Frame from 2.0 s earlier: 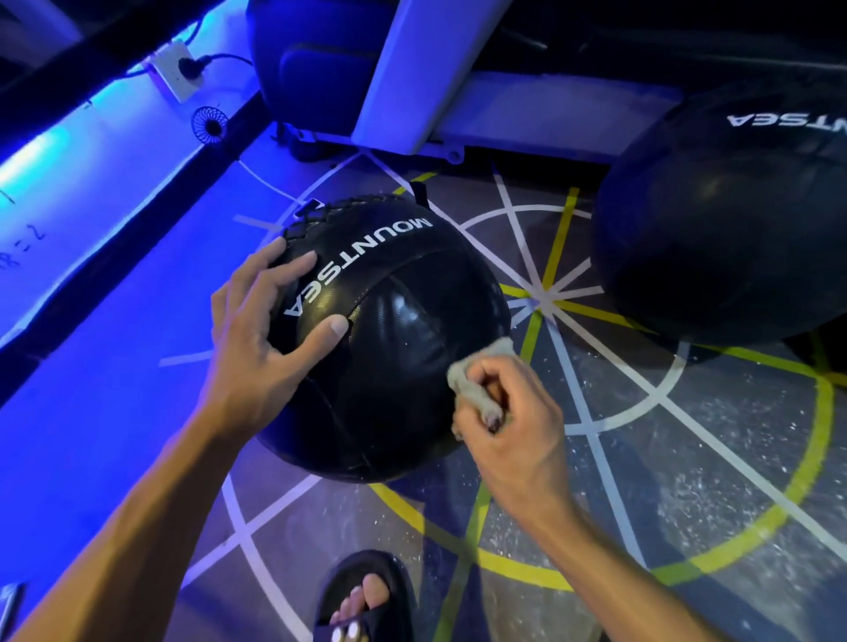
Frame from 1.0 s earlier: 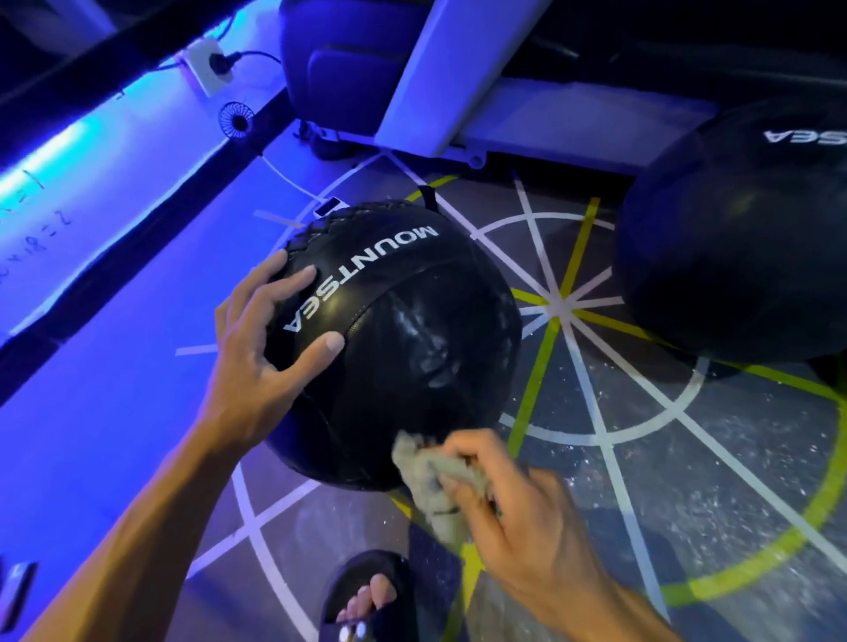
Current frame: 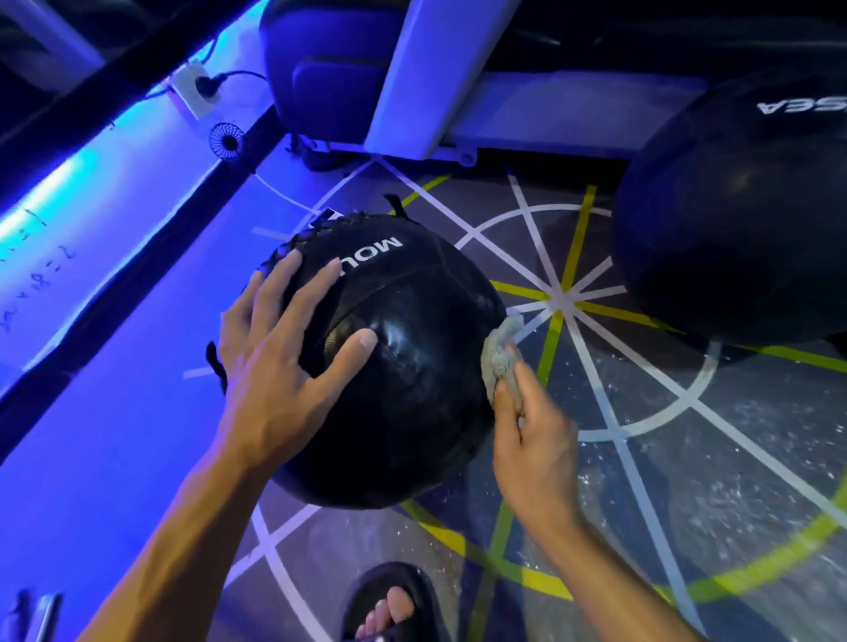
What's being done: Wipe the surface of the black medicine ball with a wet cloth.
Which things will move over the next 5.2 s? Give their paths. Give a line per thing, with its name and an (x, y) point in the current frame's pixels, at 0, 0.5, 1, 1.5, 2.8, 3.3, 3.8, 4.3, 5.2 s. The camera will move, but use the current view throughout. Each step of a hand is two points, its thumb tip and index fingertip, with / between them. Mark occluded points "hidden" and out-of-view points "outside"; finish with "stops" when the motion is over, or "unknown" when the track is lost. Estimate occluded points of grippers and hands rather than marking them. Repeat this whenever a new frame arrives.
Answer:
black 3 kg medicine ball: (368, 361) (366, 364) (368, 360) (370, 354) (391, 338) (388, 337) (366, 357) (361, 370) (332, 396)
gray cleaning cloth: (502, 359) (532, 457) (456, 367) (499, 400) (384, 508) (369, 482) (527, 412) (417, 378) (471, 346)
left hand: (367, 336)/(340, 264) (352, 337)/(324, 267) (346, 329)/(319, 263) (357, 307)/(325, 248) (428, 280)/(387, 222) (427, 281)/(389, 226) (356, 317)/(327, 251) (325, 366)/(307, 288) (269, 410)/(258, 358)
right hand: (502, 383)/(504, 343) (525, 454)/(524, 420) (451, 412)/(453, 352) (498, 410)/(504, 359) (390, 500)/(396, 496) (387, 469)/(403, 465) (541, 393)/(546, 398) (420, 420)/(401, 362) (470, 385)/(469, 330)

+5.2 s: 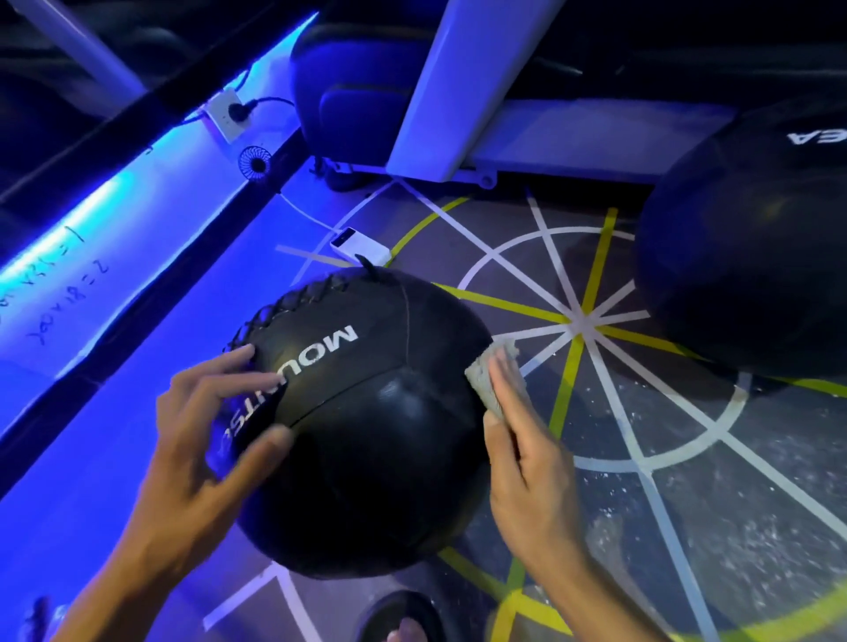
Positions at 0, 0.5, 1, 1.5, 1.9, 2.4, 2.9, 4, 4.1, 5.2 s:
black 3 kg medicine ball: (353, 422) (339, 422) (344, 430) (347, 442) (354, 442) (365, 448) (360, 446) (349, 443) (349, 445) (347, 438)
gray cleaning cloth: (492, 373) (454, 347) (480, 352) (493, 367) (493, 356) (443, 323) (406, 351) (483, 386) (487, 382) (502, 448)
left hand: (292, 435)/(282, 382) (334, 337)/(303, 280) (328, 365)/(307, 296) (322, 400)/(312, 318) (357, 372)/(340, 302) (349, 354)/(349, 310) (323, 336)/(342, 307) (313, 335)/(320, 307) (314, 344)/(319, 313) (316, 327)/(318, 300)
right hand: (490, 413)/(491, 357) (462, 380)/(457, 329) (492, 382)/(489, 338) (499, 387)/(491, 350) (499, 383)/(490, 345) (450, 353)/(432, 316) (419, 392)/(397, 344) (483, 436)/(479, 381) (494, 424)/(487, 381) (539, 425)/(506, 396)

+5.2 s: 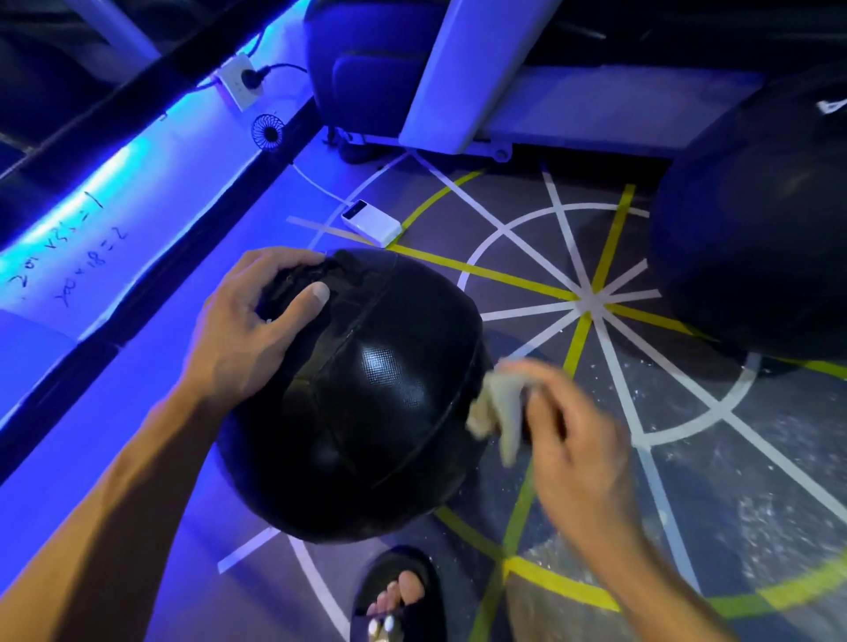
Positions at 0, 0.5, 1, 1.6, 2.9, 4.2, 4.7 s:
black 3 kg medicine ball: (352, 396) (351, 400) (354, 408) (303, 422) (285, 456) (313, 441) (346, 390)
gray cleaning cloth: (500, 410) (523, 478) (548, 479) (381, 377) (324, 328) (492, 386) (376, 340)
left hand: (324, 289)/(326, 262) (340, 276)/(308, 283) (362, 287)/(321, 270) (229, 330)/(239, 310) (214, 388)/(217, 372) (139, 375)/(169, 336) (277, 373)/(236, 317)
right hand: (538, 390)/(506, 361) (534, 446)/(513, 455) (545, 440)/(551, 450) (383, 404)/(368, 356) (326, 351)/(293, 323) (486, 387)/(475, 389) (350, 386)/(326, 326)

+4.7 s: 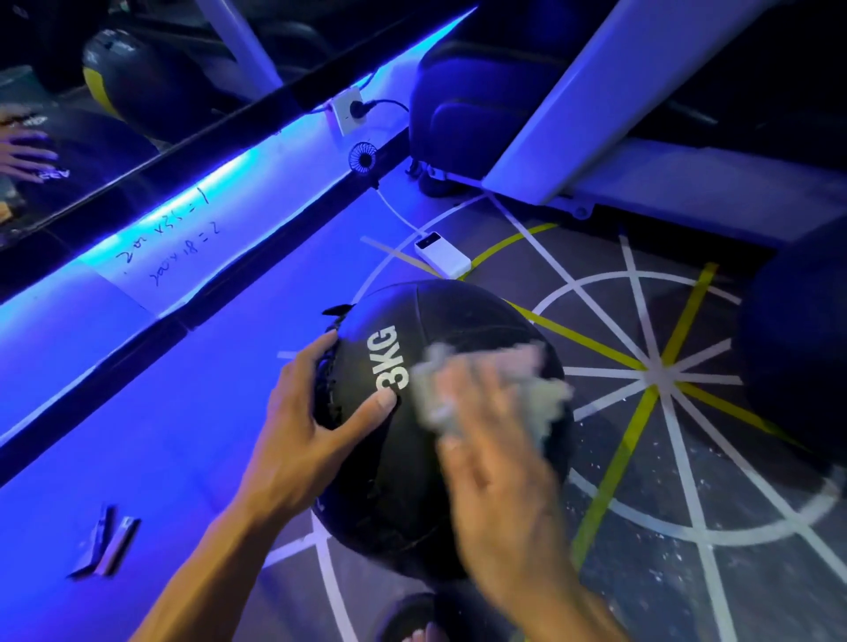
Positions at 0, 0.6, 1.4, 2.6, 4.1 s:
black 3 kg medicine ball: (439, 430) (462, 441) (505, 457) (502, 456) (448, 467)
gray cleaning cloth: (487, 390) (495, 328) (534, 300) (581, 289) (572, 399)
left hand: (385, 403)/(344, 338) (426, 460)/(374, 364) (503, 497)/(443, 375) (486, 497)/(440, 376) (428, 434)/(411, 352)
right hand: (454, 431)/(442, 367) (495, 357)/(464, 329) (545, 305)/(512, 291) (594, 321)/(553, 308) (578, 413)/(553, 416)

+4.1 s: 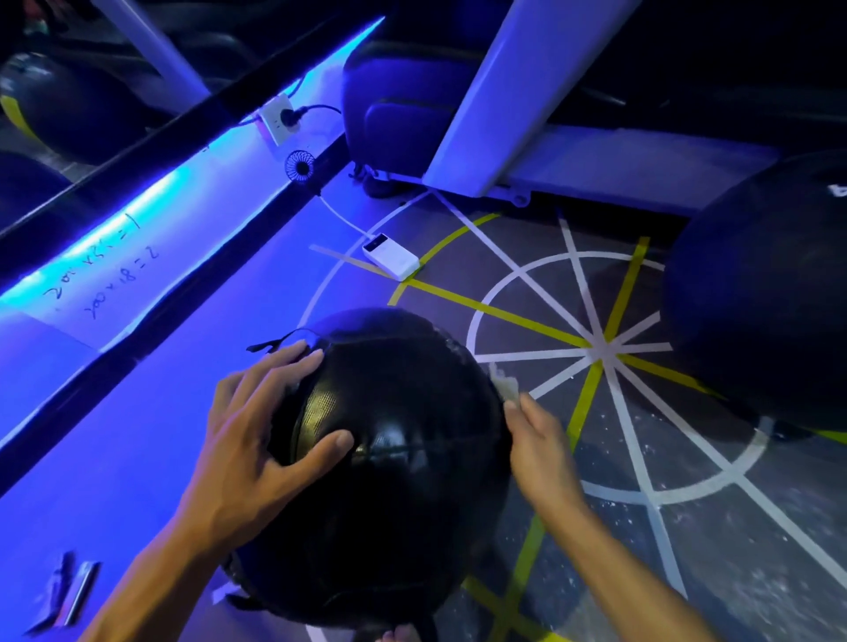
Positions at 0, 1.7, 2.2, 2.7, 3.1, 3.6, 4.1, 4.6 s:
black 3 kg medicine ball: (371, 467) (366, 482) (356, 428) (366, 433) (385, 431) (395, 435) (406, 441) (408, 442)
gray cleaning cloth: (503, 384) (515, 409) (498, 392) (485, 352) (494, 353) (463, 380) (489, 325) (424, 392)
right hand: (510, 397)/(486, 403) (518, 429)/(494, 427) (502, 407)/(484, 392) (490, 382)/(475, 344) (483, 374)/(473, 332) (479, 410)/(452, 359) (502, 355)/(487, 308) (419, 431)/(376, 391)

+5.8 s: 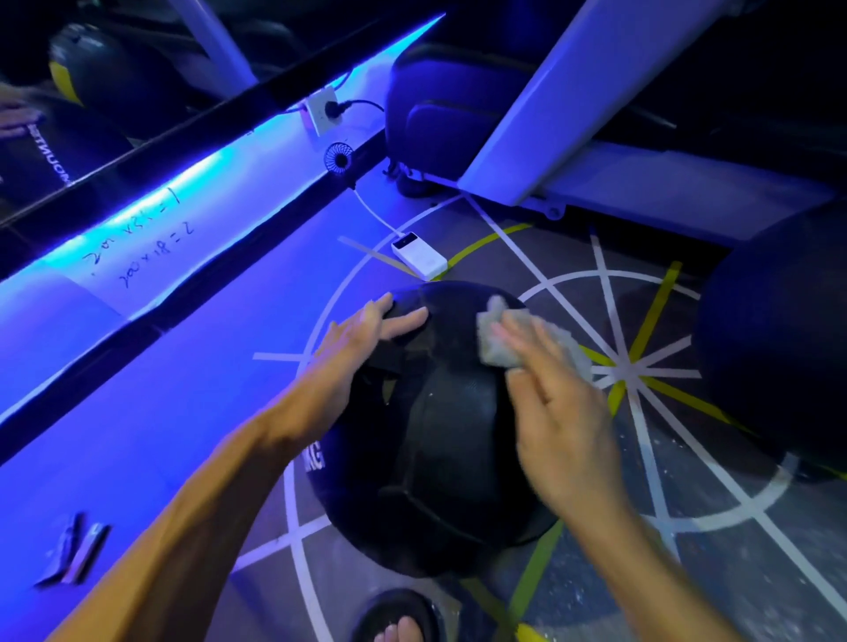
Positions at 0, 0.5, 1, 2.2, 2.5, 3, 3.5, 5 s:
black 3 kg medicine ball: (441, 428) (440, 419) (452, 405) (430, 457) (436, 480) (421, 488) (436, 484) (444, 492)
gray cleaning cloth: (521, 340) (478, 351) (528, 489) (540, 443) (524, 356) (542, 414) (480, 349) (502, 340)
left hand: (401, 329)/(438, 335) (385, 264)/(447, 296) (410, 253)/(447, 280) (420, 385)/(404, 318) (419, 433)/(404, 354) (415, 445)/(401, 361) (438, 436)/(423, 357) (463, 470)/(459, 385)
right hand: (516, 364)/(492, 316) (515, 338)/(480, 307) (566, 455)/(519, 437) (530, 487)/(530, 428) (531, 370)/(516, 337) (514, 452)/(500, 387) (460, 356)/(436, 320) (519, 344)/(488, 327)

